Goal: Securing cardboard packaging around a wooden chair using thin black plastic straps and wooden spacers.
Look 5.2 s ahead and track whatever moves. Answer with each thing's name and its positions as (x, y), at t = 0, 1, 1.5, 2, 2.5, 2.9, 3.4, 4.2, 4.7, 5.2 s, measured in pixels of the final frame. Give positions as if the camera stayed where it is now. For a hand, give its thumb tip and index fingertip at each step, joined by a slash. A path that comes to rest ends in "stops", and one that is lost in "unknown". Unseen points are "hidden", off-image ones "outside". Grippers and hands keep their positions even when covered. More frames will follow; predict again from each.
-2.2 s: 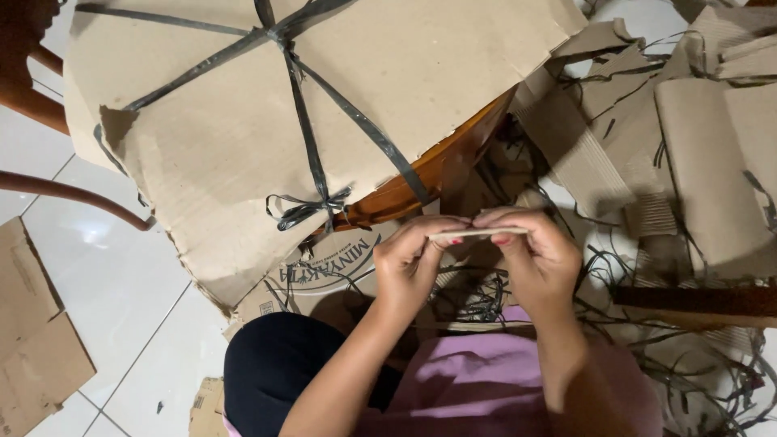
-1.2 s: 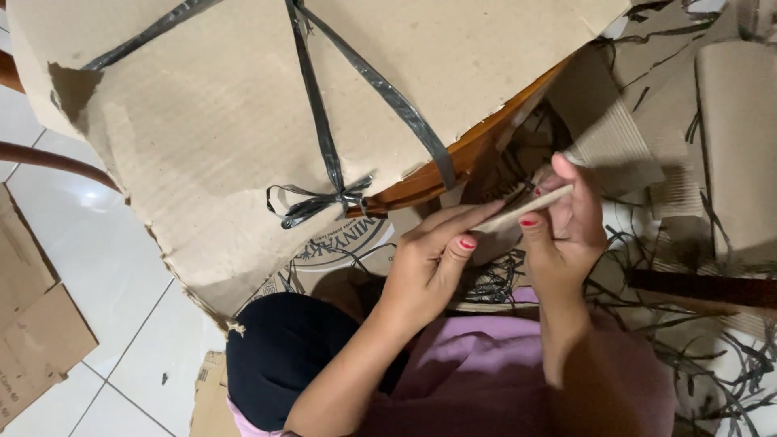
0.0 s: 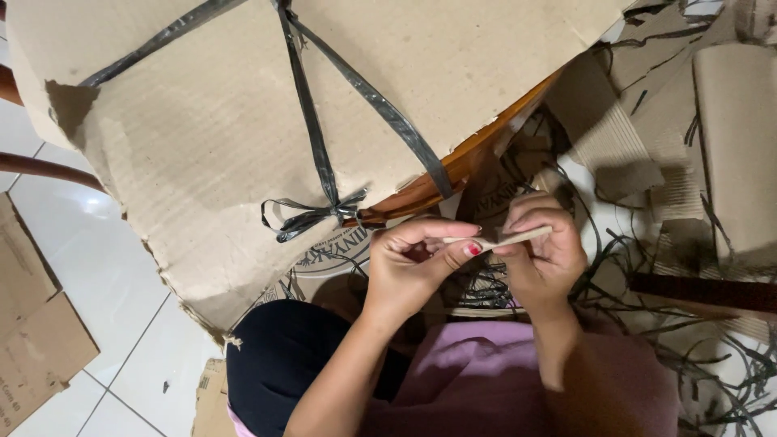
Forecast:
folded cardboard piece: (498, 240) (493, 211) (475, 194) (475, 184) (474, 191) (472, 188) (480, 209) (484, 215) stops
left hand: (474, 247)/(469, 227) (456, 221)/(449, 246) (449, 213)/(448, 224) (451, 195)/(437, 197) (451, 191)/(439, 183) (468, 200)/(442, 184) (475, 208)/(456, 216) (479, 214)/(476, 228) (478, 214)/(481, 222) (481, 216)/(484, 225)
right hand: (492, 238)/(514, 228) (503, 200)/(506, 190) (495, 177)/(519, 166) (487, 183)/(504, 170) (450, 216)/(490, 184) (452, 211)/(484, 192) (497, 257)/(490, 246) (457, 274)/(464, 273) (535, 265)/(537, 256) (470, 286)/(475, 284)

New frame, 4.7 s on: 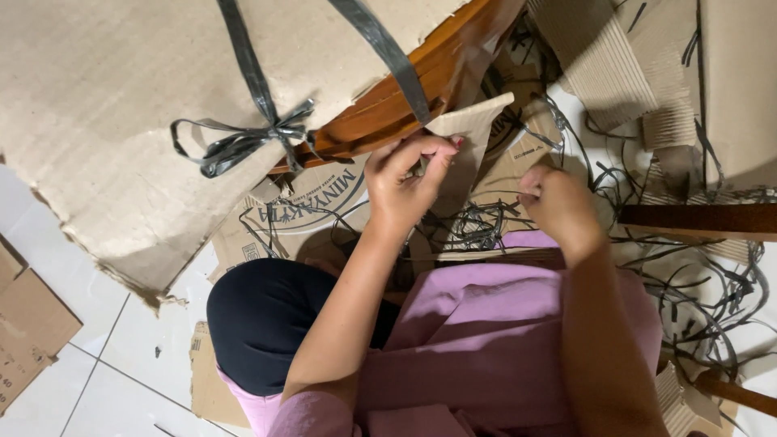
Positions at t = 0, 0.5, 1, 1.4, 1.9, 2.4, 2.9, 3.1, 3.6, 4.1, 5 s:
folded cardboard piece: (465, 143) (466, 140) (464, 138) (468, 138) (468, 133) (462, 137) (459, 138) (460, 138) (459, 135) (457, 119) (451, 126)
thin black plastic strap: hidden hidden hidden hidden (467, 207) (531, 131) (527, 145) (557, 147) (556, 110) (539, 100) (465, 136)
left hand: (455, 139)/(458, 148) (458, 141)/(461, 151) (451, 145)/(453, 151) (457, 147)/(460, 152) (458, 140)/(458, 149) (455, 141)/(454, 151) (454, 141)/(451, 153) (450, 149)/(445, 150) (452, 145)/(435, 156) (448, 137)/(440, 156) (441, 118)/(416, 111)
right hand: (520, 200)/(522, 190) (453, 227)/(459, 225) (538, 180)/(529, 186) (435, 231)/(441, 229) (475, 202)/(465, 195) (543, 149)/(539, 127) (546, 141)/(551, 132) (566, 160)/(575, 157) (573, 128)/(580, 128) (548, 120)/(558, 115) (474, 114)/(460, 93)

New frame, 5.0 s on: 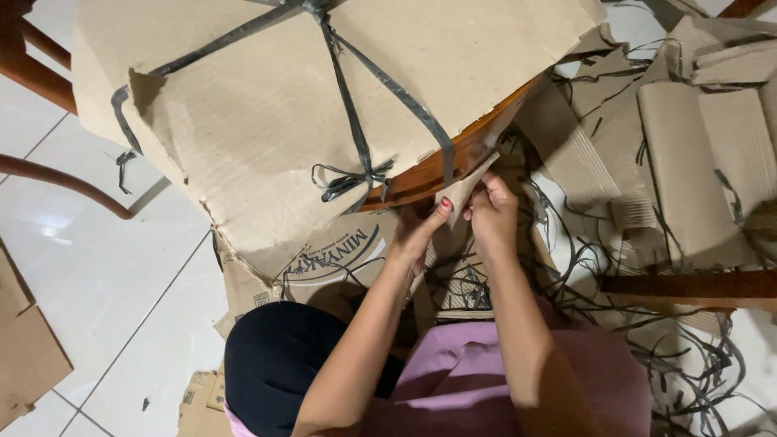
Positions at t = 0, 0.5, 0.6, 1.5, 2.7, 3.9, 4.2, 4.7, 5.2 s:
thin black plastic strap: (471, 204) (468, 204) (468, 204) (462, 204) (451, 211) (447, 200) (451, 202) (458, 200) (459, 203)
left hand: (458, 185)/(433, 182) (447, 207)/(430, 187) (449, 204)/(419, 172) (434, 201)/(424, 207) (451, 221)/(450, 220) (459, 207)/(438, 211) (457, 212)/(448, 211) (453, 210)/(462, 205) (459, 210)/(454, 208)
right hand: (479, 187)/(468, 171) (476, 186)/(467, 170) (476, 181)/(469, 163) (466, 207)/(472, 186) (454, 213)/(457, 207) (467, 230)/(458, 227) (458, 209)/(453, 213) (461, 205)/(460, 212) (461, 203)/(460, 209)

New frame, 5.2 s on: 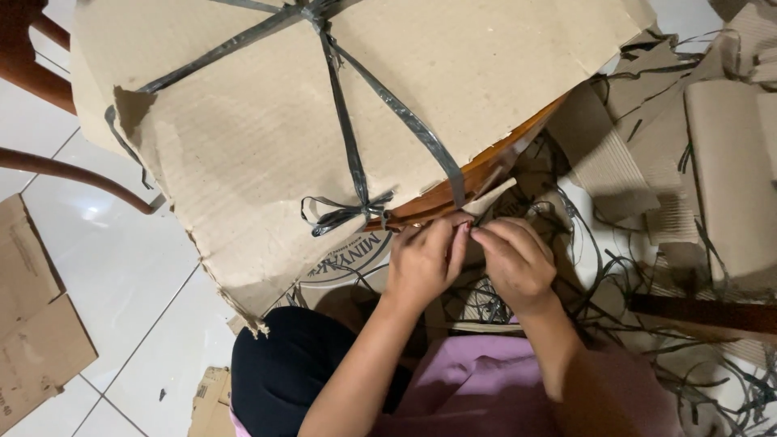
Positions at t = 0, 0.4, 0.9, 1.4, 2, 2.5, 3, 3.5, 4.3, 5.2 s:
left hand: (472, 230)/(466, 226) (460, 223)/(440, 234) (456, 223)/(447, 229) (464, 230)/(455, 229) (462, 229)/(462, 235) (480, 225)/(467, 229) (476, 227)/(467, 228) (474, 240)/(469, 226) (457, 222)/(452, 231) (489, 226)/(479, 226)
right hand: (473, 224)/(471, 230) (473, 226)/(466, 231) (476, 226)/(474, 227) (472, 222)/(475, 227) (486, 203)/(486, 210) (482, 221)/(484, 221) (460, 231)/(467, 240) (480, 213)/(472, 226) (494, 205)/(492, 216) (480, 220)/(484, 226)

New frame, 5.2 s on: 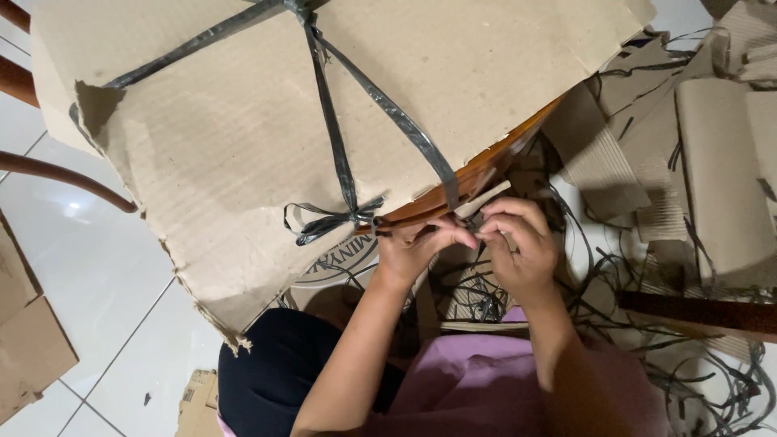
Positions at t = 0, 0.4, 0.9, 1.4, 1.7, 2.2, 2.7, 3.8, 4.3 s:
thin black plastic strap: (474, 225) (478, 222) (472, 224) (469, 227) (467, 227) (462, 223) (461, 229) (457, 232) (457, 234)
left hand: (489, 229)/(478, 229) (477, 227)/(485, 231) (451, 240)/(464, 242) (461, 241)/(475, 246) (465, 230)/(469, 231) (463, 230)/(452, 220) (455, 231)/(428, 232) (452, 242)/(435, 233) (437, 271)/(402, 231)
right hand: (479, 223)/(483, 229) (485, 223)/(485, 228) (486, 226)/(476, 225) (477, 230)/(470, 240) (464, 238)/(464, 241) (473, 226)/(461, 230) (475, 227)/(472, 230) (465, 235)/(468, 227) (535, 232)/(548, 212)

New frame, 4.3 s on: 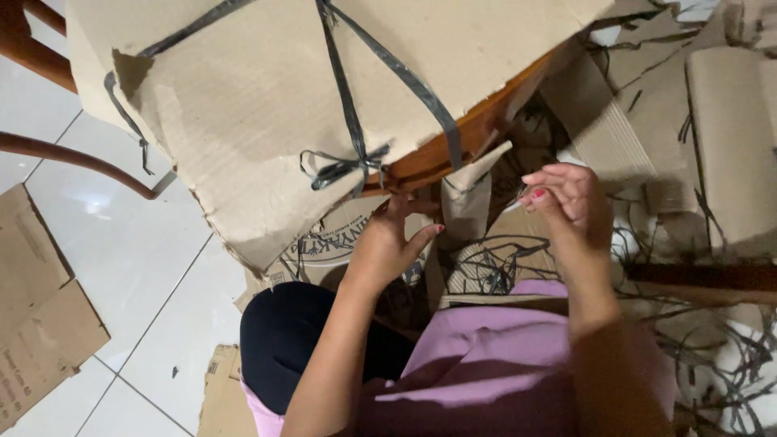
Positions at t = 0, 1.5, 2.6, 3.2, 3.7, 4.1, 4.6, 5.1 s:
thin black plastic strap: hidden (414, 256) (507, 237) (490, 206) (476, 261) (484, 258) (522, 238) (500, 177)
left hand: (444, 229)/(410, 193) (465, 331)/(465, 329) (456, 269)/(444, 225) (436, 234)/(459, 243) (471, 269)/(470, 269) (467, 260)/(465, 265) (445, 249)/(439, 246) (429, 206)/(423, 174)
right hand: (539, 189)/(552, 170) (416, 262)/(417, 259) (528, 263)/(524, 262) (515, 250)/(507, 230) (481, 273)/(474, 251) (503, 260)/(496, 257) (631, 203)/(625, 213) (504, 180)/(501, 178)

